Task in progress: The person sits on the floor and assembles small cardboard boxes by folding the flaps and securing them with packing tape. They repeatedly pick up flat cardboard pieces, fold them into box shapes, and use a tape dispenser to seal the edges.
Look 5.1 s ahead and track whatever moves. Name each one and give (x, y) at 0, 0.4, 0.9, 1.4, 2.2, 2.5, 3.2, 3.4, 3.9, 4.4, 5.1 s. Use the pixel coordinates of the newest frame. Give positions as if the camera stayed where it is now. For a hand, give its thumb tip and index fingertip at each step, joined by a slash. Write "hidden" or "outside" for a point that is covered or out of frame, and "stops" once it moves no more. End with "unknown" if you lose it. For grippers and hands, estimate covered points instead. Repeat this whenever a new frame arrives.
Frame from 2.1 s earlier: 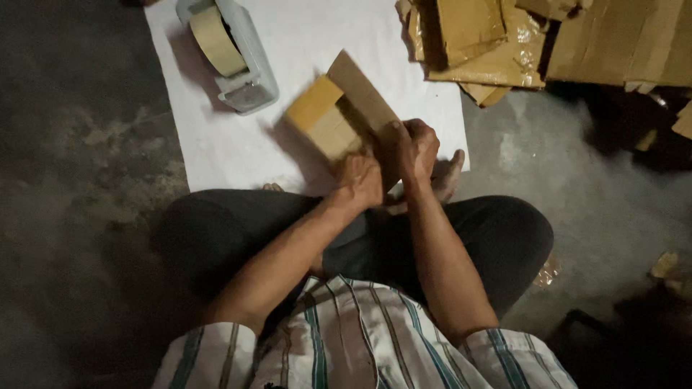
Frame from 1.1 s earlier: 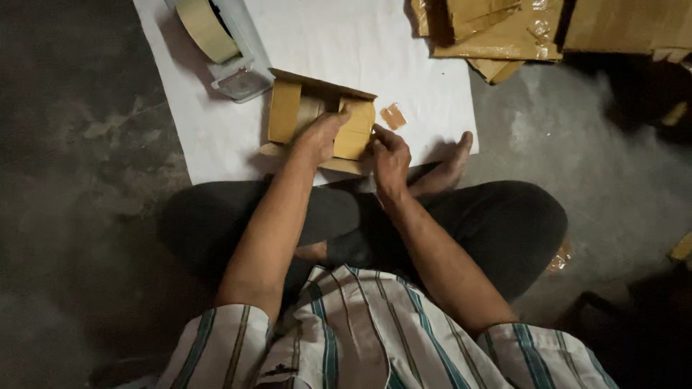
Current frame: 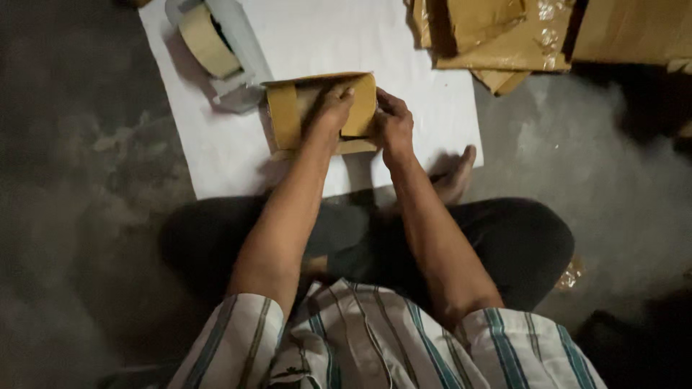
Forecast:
small brown cardboard box: (322, 112) (327, 84) (322, 85) (321, 84) (325, 80) (325, 81) (334, 94) (331, 91) (337, 87) (332, 92) (355, 104)
left hand: (352, 87)/(353, 84) (359, 69)/(362, 69) (352, 72)/(356, 75) (351, 65)/(353, 68) (356, 86)/(340, 91) (356, 87)/(339, 88) (323, 98)/(286, 36) (340, 121)/(316, 50) (348, 140)/(327, 55) (345, 138)/(349, 50) (345, 102)/(324, 85)
right hand: (377, 114)/(375, 90) (387, 100)/(383, 73) (377, 113)/(372, 92) (379, 122)/(370, 104) (386, 121)/(380, 109) (374, 123)/(380, 97) (382, 107)/(388, 110) (382, 105)/(386, 107) (384, 100)/(389, 91) (385, 99)/(401, 91) (363, 99)/(390, 87)

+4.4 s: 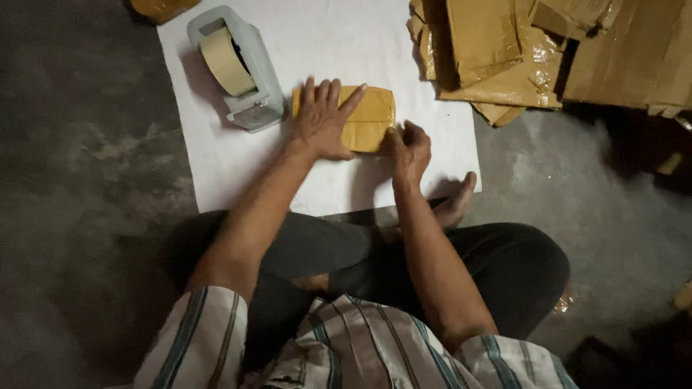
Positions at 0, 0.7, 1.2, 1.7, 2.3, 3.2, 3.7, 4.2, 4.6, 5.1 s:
small brown cardboard box: (344, 119) (364, 131) (363, 126) (364, 123) (365, 133) (357, 149) (362, 148) (353, 142) (356, 142) (354, 122)
left hand: (353, 162)/(363, 82) (355, 129)/(336, 111) (342, 132)/(327, 111) (338, 125)/(335, 113) (336, 132)/(330, 113) (333, 113)/(334, 114) (329, 119)/(329, 106) (318, 110)/(311, 104) (342, 136)/(319, 127) (349, 135)/(325, 105)
right hand: (393, 128)/(408, 122) (373, 127)/(397, 118) (368, 116)/(392, 115) (361, 133)/(391, 113) (342, 137)/(347, 130) (341, 148)/(340, 137) (340, 155)/(332, 126) (334, 153)/(342, 122) (381, 136)/(402, 119) (362, 137)/(381, 119)

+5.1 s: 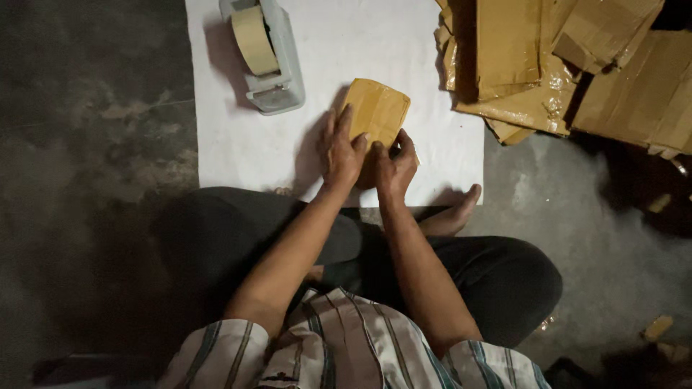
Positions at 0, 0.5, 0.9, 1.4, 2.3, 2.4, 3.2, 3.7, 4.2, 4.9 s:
small brown cardboard box: (373, 128) (364, 118) (355, 116) (350, 125) (344, 118) (347, 119) (336, 121) (340, 121) (340, 121) (349, 110)
strip of clear packing tape: hidden hidden hidden hidden (276, 86) (280, 89) (292, 92) (295, 101) (292, 122) (358, 131)
left hand: (366, 140)/(348, 106) (370, 149)/(367, 113) (360, 141)/(351, 125) (281, 108)/(305, 101) (265, 122)/(290, 89) (265, 123)/(288, 91) (267, 95)/(295, 104) (291, 98)/(296, 101) (283, 109)/(286, 118) (354, 125)/(348, 121)
right hand: (381, 143)/(400, 129) (383, 150)/(390, 152) (370, 124)/(369, 117) (281, 70)/(283, 85) (285, 85)/(292, 93) (287, 87)/(296, 93) (297, 110)/(303, 110) (302, 112)/(302, 112) (288, 122)/(301, 123) (370, 134)/(373, 139)

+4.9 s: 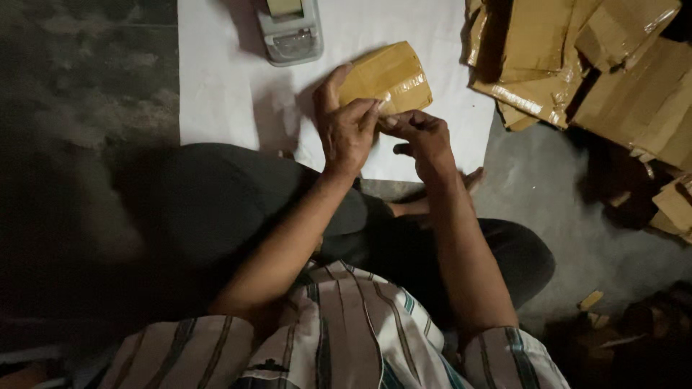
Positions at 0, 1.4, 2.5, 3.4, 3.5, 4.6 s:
small brown cardboard box: (378, 89) (377, 95) (378, 97) (395, 112) (401, 116) (467, 111)
strip of clear packing tape: (381, 115) (384, 89) hidden hidden hidden hidden
left hand: (381, 108)/(374, 102) (364, 100)/(339, 87) (387, 125)/(408, 84) (385, 158)/(422, 114) (385, 165)/(430, 115) (440, 87)/(427, 28)
right hand: (393, 120)/(393, 125) (410, 83)/(425, 87) (416, 113)/(402, 125) (435, 104)/(446, 93) (445, 101)/(460, 82) (448, 84)/(518, 27)

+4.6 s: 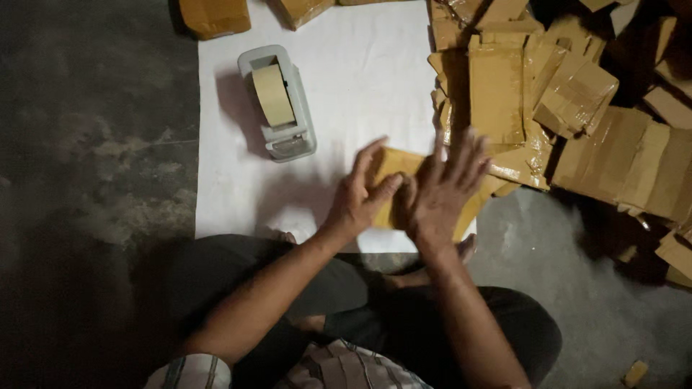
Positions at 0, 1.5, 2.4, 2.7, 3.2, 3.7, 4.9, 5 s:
small brown cardboard box: (424, 194) (360, 144) outside hidden hidden hidden hidden hidden
long flattened cardboard box: (497, 93) (497, 93) (497, 93) (497, 93) (497, 93) (497, 93) (508, 71) (503, 78)
left hand: (398, 179)/(383, 138) (364, 154)/(345, 131) (404, 249)/(401, 230) (392, 235)/(388, 215) (385, 224)/(385, 215) (370, 218)/(372, 215) (391, 221)/(384, 200) (389, 219)/(384, 197)
right hand: (406, 175)/(449, 132) (393, 183)/(394, 168) outside (350, 136)/(334, 112) (392, 213)/(392, 193) (386, 221)/(390, 206) (502, 120)/(509, 123) (528, 105)/(539, 103)

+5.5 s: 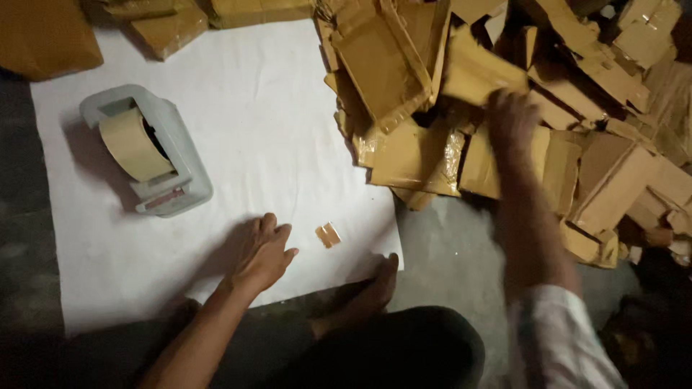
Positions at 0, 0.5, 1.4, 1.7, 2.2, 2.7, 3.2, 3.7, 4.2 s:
brown cardboard box with loose flaps: (483, 73) (479, 150) (249, 249) (255, 250) (262, 263) (263, 285) (275, 292) (285, 284) (237, 280)
left hand: (297, 251)/(286, 235) (297, 231)/(302, 216) (278, 240)/(209, 204) (277, 237)/(205, 197) (281, 245)/(226, 198) (283, 261)/(231, 197) (277, 259)/(252, 214) (293, 253)/(265, 203) (262, 227)/(184, 192)
right hand: (500, 110)/(507, 86) (539, 170)/(539, 175) (281, 265)/(315, 207) (269, 269)/(327, 204) (284, 255)/(336, 189) (314, 219)/(324, 200) (323, 218)/(323, 205) (326, 222)/(339, 200) (267, 278)/(277, 240)

